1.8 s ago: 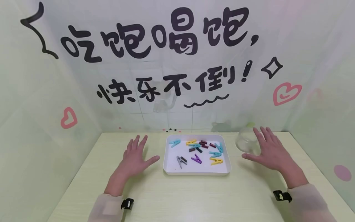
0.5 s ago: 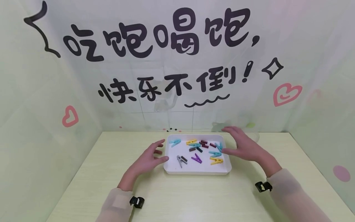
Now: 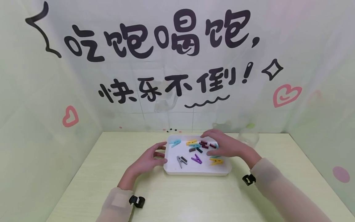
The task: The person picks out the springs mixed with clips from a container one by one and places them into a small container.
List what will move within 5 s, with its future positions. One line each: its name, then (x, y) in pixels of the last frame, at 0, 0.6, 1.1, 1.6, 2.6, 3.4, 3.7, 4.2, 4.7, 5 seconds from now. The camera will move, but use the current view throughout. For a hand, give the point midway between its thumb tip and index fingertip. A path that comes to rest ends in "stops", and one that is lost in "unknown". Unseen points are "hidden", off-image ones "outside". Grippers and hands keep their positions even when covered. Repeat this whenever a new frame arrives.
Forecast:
dark gray spring: (184, 159) (184, 159) (184, 159) (183, 159) (192, 149) (202, 142) (211, 138) (231, 131) (247, 130) (251, 131)
right hand: (199, 146) (186, 150) (180, 155) (179, 160) (182, 154) (196, 144) (206, 139) (225, 132) (241, 131) (245, 132)

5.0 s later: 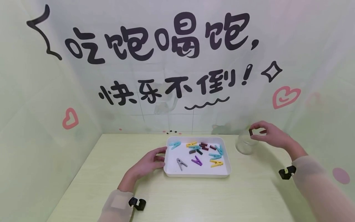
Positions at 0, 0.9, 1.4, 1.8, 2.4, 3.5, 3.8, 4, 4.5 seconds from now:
dark gray spring: (251, 132) (243, 149) stops
dark red spring: (213, 147) (213, 147) (213, 147) (213, 147) (213, 147) (212, 147) (212, 147) (212, 145) (214, 138)
right hand: (245, 133) (242, 130) (231, 130) (220, 133) (209, 140) (207, 149) (207, 149) (207, 147) (209, 139)

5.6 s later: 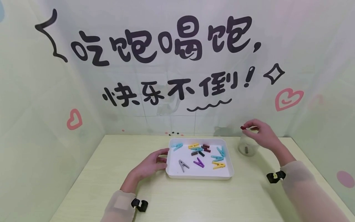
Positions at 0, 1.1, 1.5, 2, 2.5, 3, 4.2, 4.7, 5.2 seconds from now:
dark red spring: (243, 128) (248, 144) stops
dark red spring: (207, 150) (207, 150) (207, 150) (207, 150) (207, 150) (207, 150) (207, 150) (208, 146) (214, 139)
right hand: (238, 129) (246, 132) (242, 130) (230, 130) (215, 135) (207, 143) (204, 151) (205, 148) (210, 141)

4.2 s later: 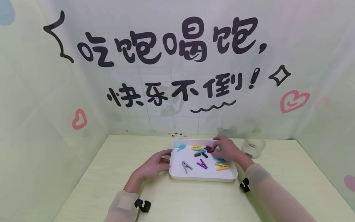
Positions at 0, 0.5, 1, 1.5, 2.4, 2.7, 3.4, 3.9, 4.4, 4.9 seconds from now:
dark red spring: (211, 151) (211, 147) (217, 141) (226, 136) (246, 134) (253, 134) (252, 150) (252, 150) hidden hidden
right hand: (207, 153) (209, 149) (213, 143) (222, 138) (242, 136) (249, 137) (253, 136) (248, 132) (231, 133) (217, 140)

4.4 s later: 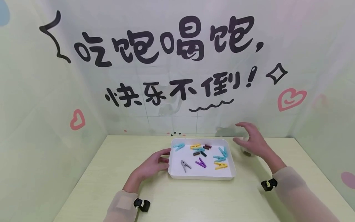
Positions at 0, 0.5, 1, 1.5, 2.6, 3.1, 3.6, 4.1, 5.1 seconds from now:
dark red spring: (206, 147) (206, 147) (206, 147) (206, 147) (211, 144) (213, 142) (216, 140) (223, 138) (244, 136)
right hand: (230, 132) (215, 139) (208, 143) (203, 147) (205, 146) (208, 144) (211, 141) (217, 139) (238, 137)

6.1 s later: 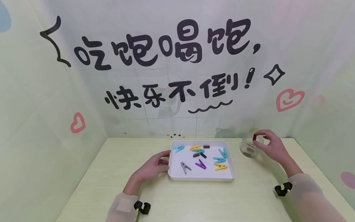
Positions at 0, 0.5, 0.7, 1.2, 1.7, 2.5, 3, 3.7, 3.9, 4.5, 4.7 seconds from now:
dark red spring: (255, 138) (250, 153) (250, 153) (250, 153) (250, 153) hidden hidden hidden hidden hidden hidden
dark brown spring: (206, 147) (206, 147) (206, 147) (206, 147) (206, 147) (206, 147) (206, 147) (207, 149) (207, 149) (211, 144) (212, 142)
right hand: (249, 138) (249, 133) (249, 133) (243, 132) (231, 132) (211, 142) (205, 148) (203, 152) (203, 152) (207, 147) (208, 145)

